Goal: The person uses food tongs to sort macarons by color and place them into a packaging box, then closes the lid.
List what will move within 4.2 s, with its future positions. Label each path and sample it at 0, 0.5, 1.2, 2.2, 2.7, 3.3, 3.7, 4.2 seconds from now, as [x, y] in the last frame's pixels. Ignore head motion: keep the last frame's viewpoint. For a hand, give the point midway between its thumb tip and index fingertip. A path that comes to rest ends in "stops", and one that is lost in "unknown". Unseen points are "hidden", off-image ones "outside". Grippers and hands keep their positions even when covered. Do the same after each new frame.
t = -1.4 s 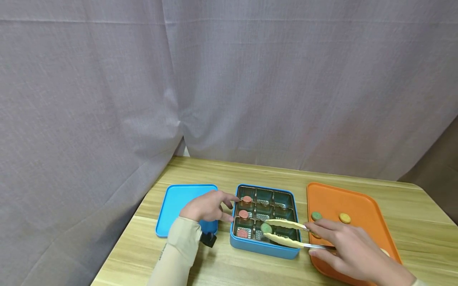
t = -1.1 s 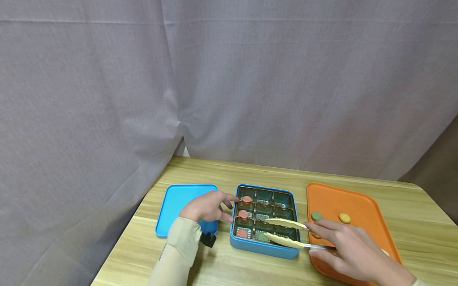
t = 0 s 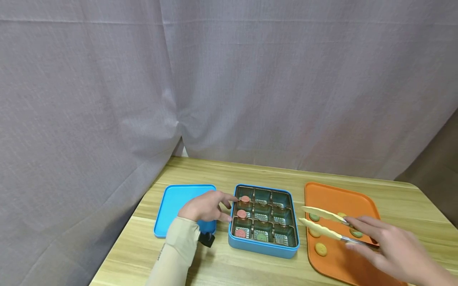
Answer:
yellow food tongs: [341, 229] [354, 228] [353, 230] [348, 231] [348, 229] [350, 220] [342, 217] [324, 213]
green macaron: [314, 216] [314, 216] [314, 216] [315, 215] [314, 214] [314, 205] [306, 202] [288, 200]
right hand: [350, 230] [361, 230] [361, 230] [355, 231] [356, 231] [358, 222] [349, 218] [333, 214]

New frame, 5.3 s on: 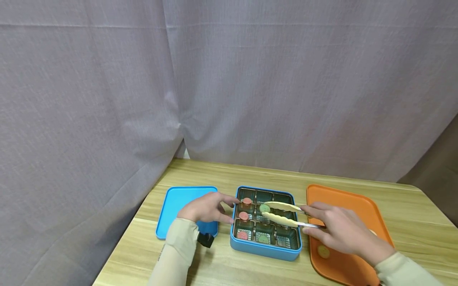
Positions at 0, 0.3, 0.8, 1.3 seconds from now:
yellow food tongs: hidden [299, 217] [300, 217] [319, 217]

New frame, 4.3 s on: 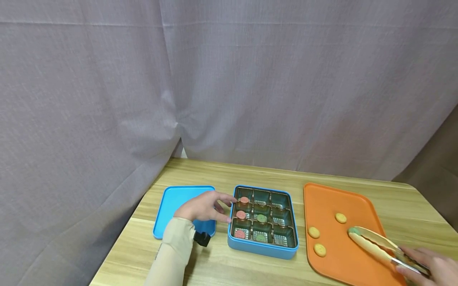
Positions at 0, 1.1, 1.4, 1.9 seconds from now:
yellow food tongs: [394, 253] [389, 237] [371, 227] hidden
green macaron: [354, 231] [347, 214] [331, 207] hidden
right hand: [401, 253] [394, 237] [376, 227] unknown

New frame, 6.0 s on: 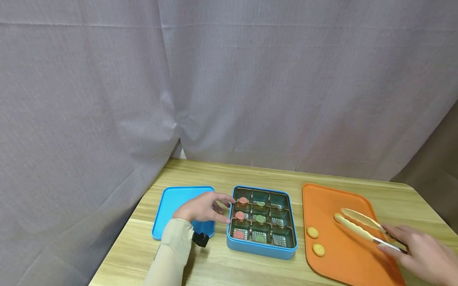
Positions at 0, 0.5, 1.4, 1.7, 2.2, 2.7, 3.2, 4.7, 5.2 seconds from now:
yellow food tongs: [376, 234] [374, 235] [370, 234] [365, 230] [349, 220] [340, 219] [328, 231] [328, 238] [347, 236]
yellow macaron: [339, 217] [340, 216] [336, 215] [329, 212] [314, 204] [304, 204] [289, 217] [278, 241] [278, 241]
right hand: [385, 234] [381, 234] [379, 235] [372, 229] [356, 221] [347, 220] [335, 232] [335, 239] [354, 236]

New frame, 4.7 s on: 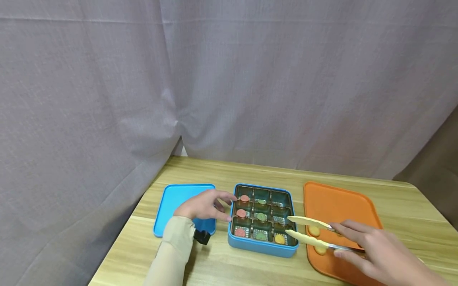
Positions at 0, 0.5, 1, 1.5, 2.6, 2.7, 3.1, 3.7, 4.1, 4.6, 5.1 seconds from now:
yellow food tongs: [330, 237] [349, 235] [358, 241] [355, 244] [354, 243] [354, 243] [354, 236] [353, 226] [349, 222] [334, 220] [325, 219]
yellow macaron: [314, 230] [314, 230] [314, 230] [314, 230] [314, 229] [314, 228] [315, 221] [313, 210] [309, 208] [294, 208] [287, 209]
right hand: [337, 238] [356, 235] [364, 243] [361, 245] [359, 246] [359, 245] [361, 238] [360, 227] [356, 223] [342, 221] [332, 220]

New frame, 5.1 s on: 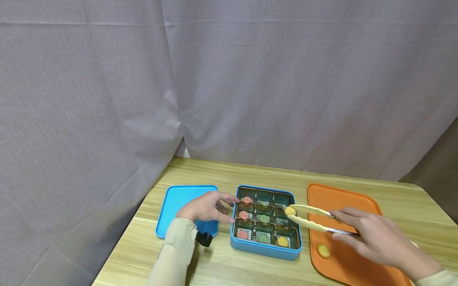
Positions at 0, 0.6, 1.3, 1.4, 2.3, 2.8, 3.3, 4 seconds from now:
yellow food tongs: [329, 222] [328, 223] [347, 236] [350, 239] [368, 267] [368, 268] [368, 264] [359, 228]
yellow macaron: [290, 211] [283, 221] stops
yellow macaron: [324, 251] [324, 251] [324, 251] [324, 251] [324, 251] [323, 250] [324, 245] [316, 212]
right hand: [336, 223] [337, 224] [354, 237] [356, 241] [374, 265] [376, 269] [375, 262] [366, 229]

